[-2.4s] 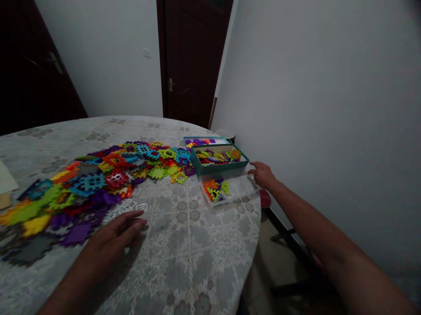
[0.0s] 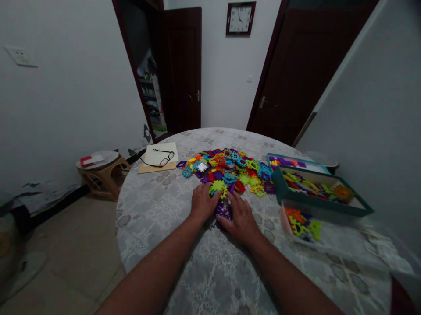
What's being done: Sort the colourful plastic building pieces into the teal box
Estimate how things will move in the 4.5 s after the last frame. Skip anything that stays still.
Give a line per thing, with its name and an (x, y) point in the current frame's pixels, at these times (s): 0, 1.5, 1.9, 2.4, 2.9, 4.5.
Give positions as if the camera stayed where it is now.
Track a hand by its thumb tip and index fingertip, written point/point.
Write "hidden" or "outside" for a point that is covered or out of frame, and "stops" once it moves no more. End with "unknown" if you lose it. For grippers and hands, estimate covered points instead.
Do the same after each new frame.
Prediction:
bunch of colourful plastic gears: (219, 191) (232, 196) (228, 198) (232, 200) (230, 198) (234, 200)
left hand: (218, 191)/(214, 184) (224, 209)/(231, 195) (218, 199)/(224, 192) (223, 201)/(232, 195) (224, 191)/(222, 188) (236, 201)/(231, 199)
right hand: (222, 216)/(227, 194) (240, 203)/(238, 193) (238, 207)/(234, 197) (239, 204)/(236, 192) (244, 198)/(241, 200) (240, 201)/(241, 201)

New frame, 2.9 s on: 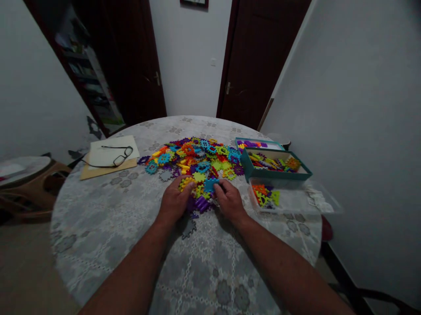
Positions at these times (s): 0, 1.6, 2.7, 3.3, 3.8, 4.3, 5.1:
left hand: (193, 183)/(191, 180) (205, 191)/(201, 189) (206, 196)/(206, 189) (202, 191)/(201, 189) (209, 194)/(208, 189) (197, 194)/(198, 183) unknown
right hand: (214, 186)/(212, 188) (210, 190)/(211, 189) (209, 191)/(207, 185) (214, 186)/(209, 185) (210, 190)/(206, 190) (214, 187)/(214, 186) (206, 191)/(207, 186)

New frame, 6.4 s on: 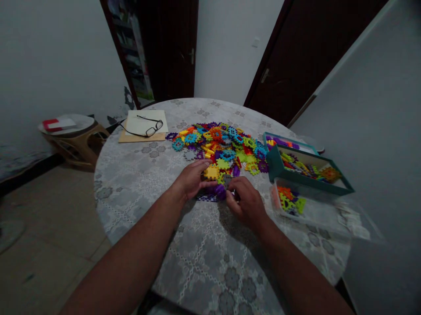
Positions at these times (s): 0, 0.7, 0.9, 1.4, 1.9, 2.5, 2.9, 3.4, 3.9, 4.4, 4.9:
bunch of colourful plastic gears: (211, 172) (225, 176) (226, 178) (193, 163) (198, 167) (219, 179) (204, 168) (205, 170) (208, 171) (223, 181) (224, 181)
left hand: (211, 165)/(213, 162) (222, 179)/(226, 166) (224, 181)/(229, 169) (196, 163)/(194, 153) (199, 166)/(199, 156) (223, 173)/(222, 169) (207, 169)/(206, 158) (207, 167)/(207, 159) (208, 167)/(209, 160) (224, 177)/(224, 170) (223, 185)/(225, 167)
right hand: (229, 193)/(227, 194) (221, 191)/(230, 166) (219, 190)/(231, 166) (211, 196)/(206, 182) (210, 197)/(206, 194) (227, 179)/(228, 179) (220, 189)/(218, 185) (213, 197)/(213, 186) (230, 179)/(225, 181) (232, 178)/(228, 183) (225, 183)/(226, 173)

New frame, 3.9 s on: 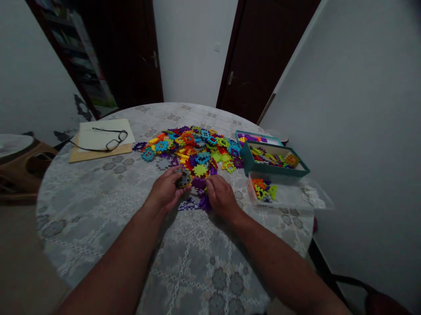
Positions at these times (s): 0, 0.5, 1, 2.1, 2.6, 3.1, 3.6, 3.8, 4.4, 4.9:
bunch of colourful plastic gears: (183, 179) (200, 186) (201, 186) (240, 175) (285, 156) (283, 156) stops
left hand: (183, 174)/(183, 167) (200, 182)/(200, 174) (200, 189)/(201, 171) (211, 190)/(206, 168) (208, 186)/(208, 180) (206, 187)/(207, 183) (205, 187)/(205, 181) (200, 185)/(201, 179) (193, 185)/(196, 180) (205, 208)/(211, 191)
right hand: (207, 182)/(202, 185) (208, 181)/(205, 187) (203, 187)/(203, 176) (236, 183)/(235, 174) (282, 150)/(290, 146) unknown

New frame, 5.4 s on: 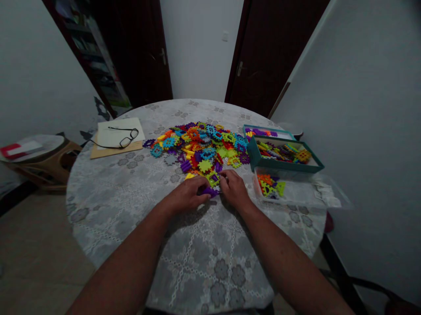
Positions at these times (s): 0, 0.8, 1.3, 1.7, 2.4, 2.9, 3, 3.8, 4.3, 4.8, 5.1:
purple ridged plastic piece: (209, 192) (190, 175) (188, 173) (182, 168) (191, 175) (199, 179) (198, 179) (195, 171) (196, 173) (202, 176) (206, 179)
lime green square frame piece: (213, 179) (215, 179) (216, 179) (219, 178) (218, 178) (220, 175) (220, 175) (215, 182) (209, 197) stops
left hand: (208, 196)/(207, 195) (192, 175)/(193, 169) (191, 174)/(192, 172) (180, 171)/(186, 165) (191, 174)/(192, 172) (198, 176)/(199, 176) (198, 176)/(199, 176) (194, 171)/(194, 173) (197, 172)/(197, 174) (202, 176)/(203, 177) (205, 178)/(208, 179)
right hand: (221, 178)/(218, 175) (222, 178)/(221, 179) (223, 177)/(221, 177) (226, 177)/(225, 176) (225, 176)/(225, 176) (226, 174)/(225, 174) (226, 174)/(225, 174) (221, 178)/(218, 177) (216, 182)/(215, 175) (220, 177)/(219, 173) (211, 184)/(210, 174)

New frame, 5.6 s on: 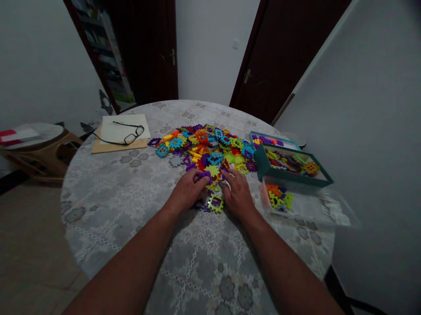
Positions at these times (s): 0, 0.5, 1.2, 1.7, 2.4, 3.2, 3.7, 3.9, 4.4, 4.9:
purple ridged plastic piece: (205, 177) (206, 178) (222, 183) (233, 181) hidden hidden hidden hidden hidden hidden
purple ridged plastic piece: (224, 173) (232, 179) (224, 184) hidden hidden hidden hidden hidden hidden hidden
lime green square frame piece: (216, 203) (216, 203) (216, 203) (216, 203) (216, 203) (213, 201) (214, 205) (214, 205) (214, 203) (221, 190)
left hand: (210, 178)/(207, 179) (211, 179)/(210, 177) (220, 187)/(223, 175) (220, 189)/(221, 175) (209, 181)/(212, 183) (204, 178)/(206, 179) (203, 177)/(205, 178) (202, 177)/(204, 177) (202, 178)/(205, 178) (218, 190)/(216, 190)
right hand: (227, 186)/(221, 173) (232, 184)/(230, 177) (223, 187)/(220, 176) (231, 180)/(227, 176) unknown

